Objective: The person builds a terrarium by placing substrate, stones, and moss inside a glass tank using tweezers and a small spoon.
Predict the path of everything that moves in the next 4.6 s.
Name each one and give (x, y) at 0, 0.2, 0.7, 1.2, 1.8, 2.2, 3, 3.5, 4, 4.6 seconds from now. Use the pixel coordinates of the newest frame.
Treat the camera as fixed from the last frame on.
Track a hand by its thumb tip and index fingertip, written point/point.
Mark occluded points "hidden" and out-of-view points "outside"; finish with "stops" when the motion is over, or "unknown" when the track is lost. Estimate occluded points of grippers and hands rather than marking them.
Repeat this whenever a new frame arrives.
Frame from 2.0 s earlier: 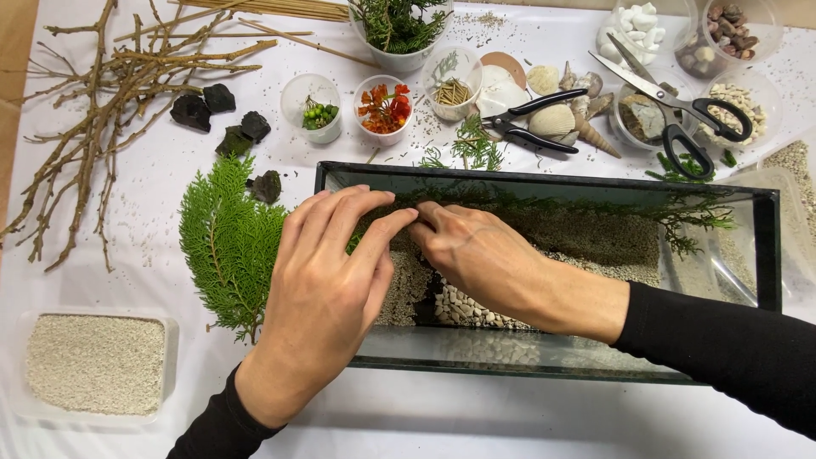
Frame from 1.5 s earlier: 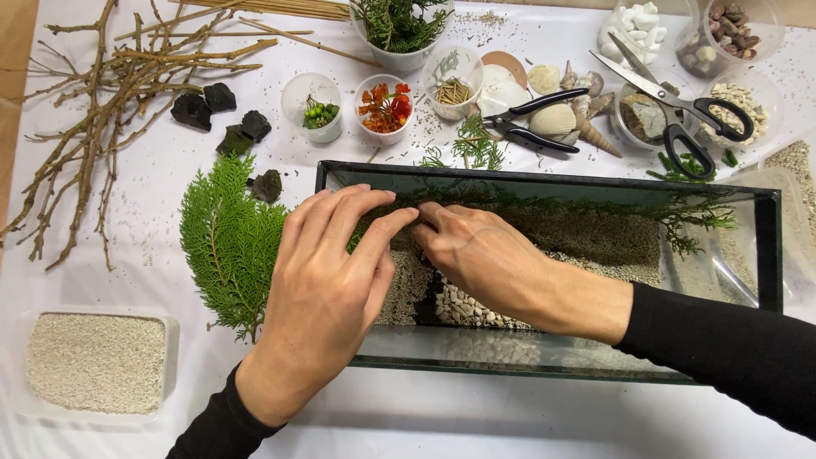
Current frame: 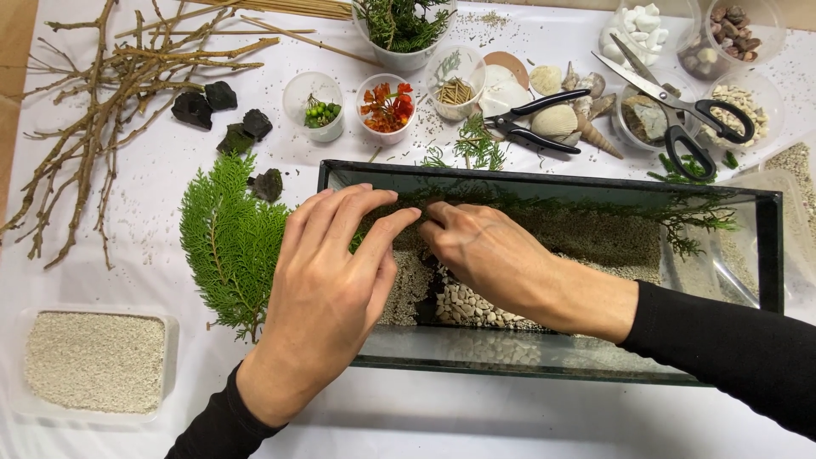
metal tweezers: hidden hidden hidden hidden hidden hidden (434, 101) (430, 100) (478, 64) (494, 267)
short thin twig piece: hidden hidden hidden hidden hidden hidden hidden hidden (451, 73) (453, 264)
left hand: (377, 245)/(410, 212) (377, 245)/(410, 212) (377, 244)/(410, 210) (377, 245)/(410, 212) (377, 246)/(410, 211) (374, 235)/(395, 200) (367, 228)/(396, 193) (363, 228)/(395, 194) (378, 226)/(398, 195) (442, 270)/(441, 244)
right hand: (449, 238)/(434, 228) (447, 237)/(447, 242) (459, 234)/(453, 236) (451, 236)/(436, 223) (459, 234)/(445, 227) (538, 169)/(503, 147) (456, 72)/(465, 74) (436, 73)/(468, 80) (503, 59)/(491, 57) (480, 261)/(465, 251)

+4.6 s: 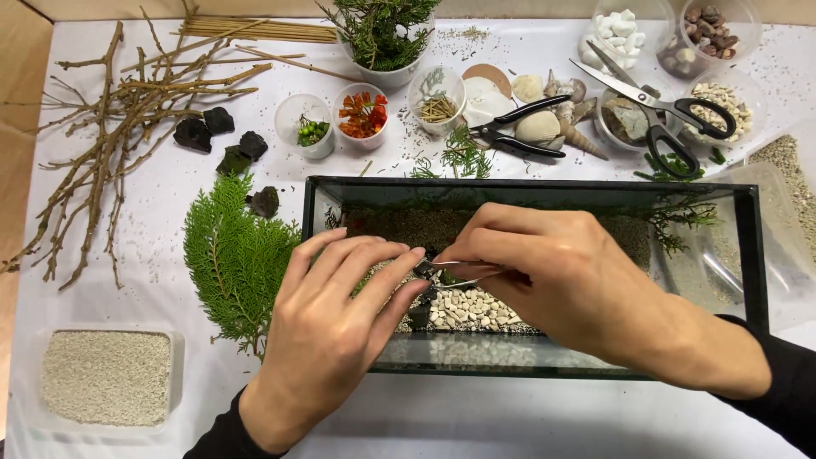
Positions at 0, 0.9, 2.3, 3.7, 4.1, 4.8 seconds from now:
metal tweezers: (469, 272) (457, 267) (453, 261) hidden hidden hidden
left hand: (423, 277)/(419, 252) (428, 278)/(414, 267) (422, 281)/(408, 286) (363, 233)/(358, 198) stops
right hand: (457, 267)/(441, 258) (445, 273)/(434, 260) (484, 284)/(462, 255) (467, 242)/(448, 230) (465, 242)/(447, 235) (460, 242)/(446, 239)

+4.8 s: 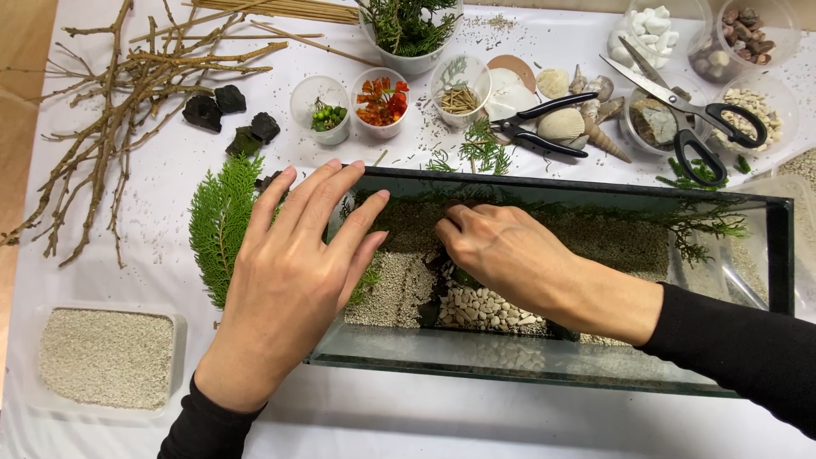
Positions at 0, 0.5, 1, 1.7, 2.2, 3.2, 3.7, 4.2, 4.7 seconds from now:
left hand: (382, 227)/(381, 195) (381, 224)/(381, 194) (381, 223)/(382, 196) (381, 224)/(383, 195) (381, 224)/(382, 195) (380, 225)/(381, 196) (381, 229)/(381, 201) (409, 246)/(412, 219) (407, 246)/(411, 217)
right hand: (475, 240)/(461, 236) (473, 240)/(461, 237) (467, 239)/(462, 241) (461, 240)/(461, 242) (467, 237)/(459, 239) (462, 241)/(446, 222) (496, 146)/(481, 117) (469, 73)/(484, 81) (452, 73)/(458, 78)

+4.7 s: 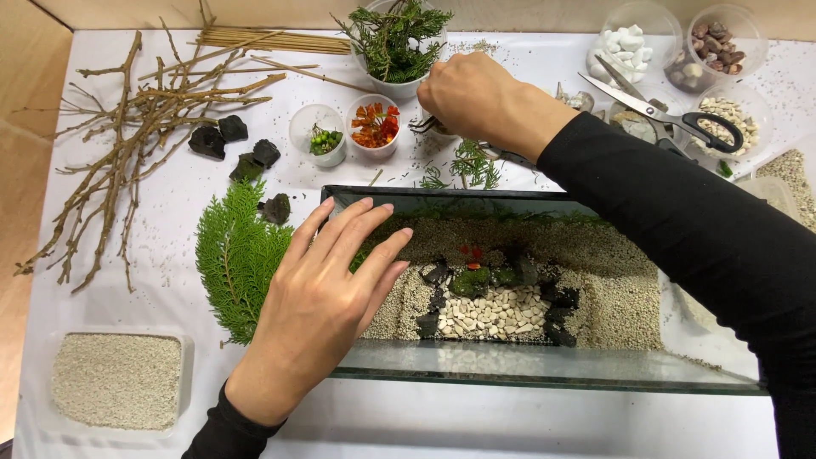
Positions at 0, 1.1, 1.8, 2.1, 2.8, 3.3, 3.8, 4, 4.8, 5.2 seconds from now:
metal tweezers: (426, 124) (479, 115) (477, 223) (475, 275) (460, 256) (450, 269) (443, 267) (441, 244) hidden hidden
short thin twig piece: hidden (452, 124) (439, 221) (433, 268) (429, 259) (427, 251) (424, 244) (423, 242) hidden hidden
left hand: (403, 260)/(406, 232) (405, 259)/(404, 228) (408, 285)/(420, 269) (419, 280)/(425, 267) (405, 277)/(416, 254) (408, 274)/(419, 257) (412, 270)/(414, 242) (410, 264)/(408, 234) (392, 249)/(394, 209) (390, 248)/(395, 211)
right hand: (442, 96)/(447, 100) (473, 127)/(465, 128) (434, 299)/(436, 294) (456, 315)/(449, 256) (479, 268)/(470, 242) (463, 281)/(458, 260) (461, 270)/(460, 261) (459, 254)/(475, 253) (466, 251)/(460, 242) (464, 253)/(452, 239)

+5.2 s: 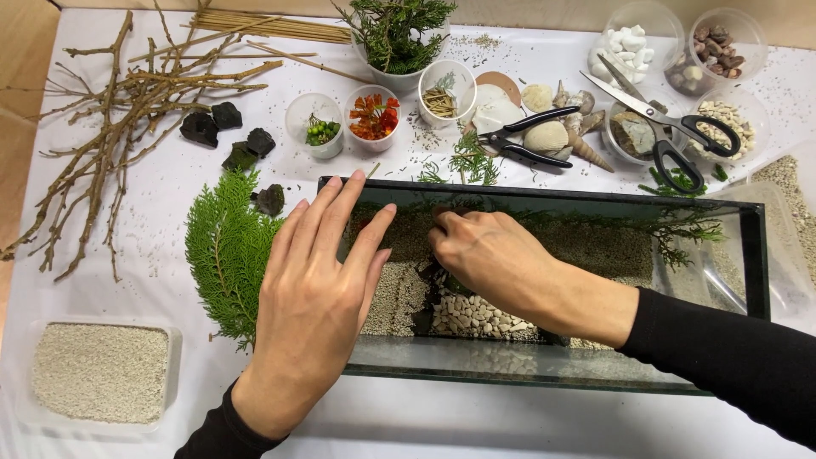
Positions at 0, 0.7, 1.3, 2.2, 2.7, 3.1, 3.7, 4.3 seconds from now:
metal tweezers: hidden hidden hidden hidden hidden (434, 107) (431, 107) (442, 82)
right hand: (458, 251)/(447, 237) (454, 252)/(444, 238) (451, 254)/(443, 241) (459, 247)/(451, 242) (485, 91)/(493, 89) (444, 77)/(469, 90) (434, 77)/(468, 96) (458, 63)/(466, 71)

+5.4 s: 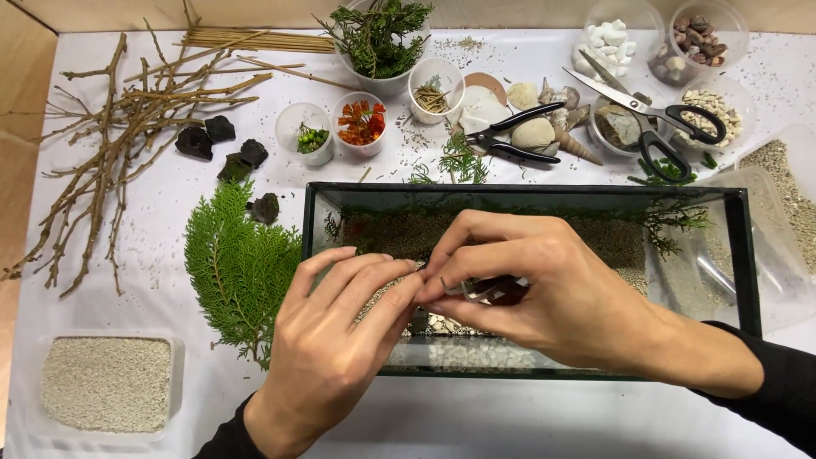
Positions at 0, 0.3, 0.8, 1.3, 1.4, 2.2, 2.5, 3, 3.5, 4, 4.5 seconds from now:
metal tweezers: (482, 291) (483, 231) (457, 252) (429, 264) (428, 265) hidden hidden hidden hidden hidden hidden
left hand: (415, 288)/(416, 279) (385, 268)/(391, 246) (394, 269)/(403, 252) (394, 270)/(403, 252) (394, 269)/(403, 252) (377, 261)/(393, 234) stops
right hand: (432, 307)/(417, 293) (466, 266)/(455, 220) (463, 261)/(440, 234) (460, 271)/(432, 253) (457, 272)/(433, 254) (467, 248)/(457, 236) (468, 245)/(466, 241) (465, 250)/(465, 250) (454, 250)/(459, 249) (454, 250)/(454, 247) (453, 248)/(451, 247)

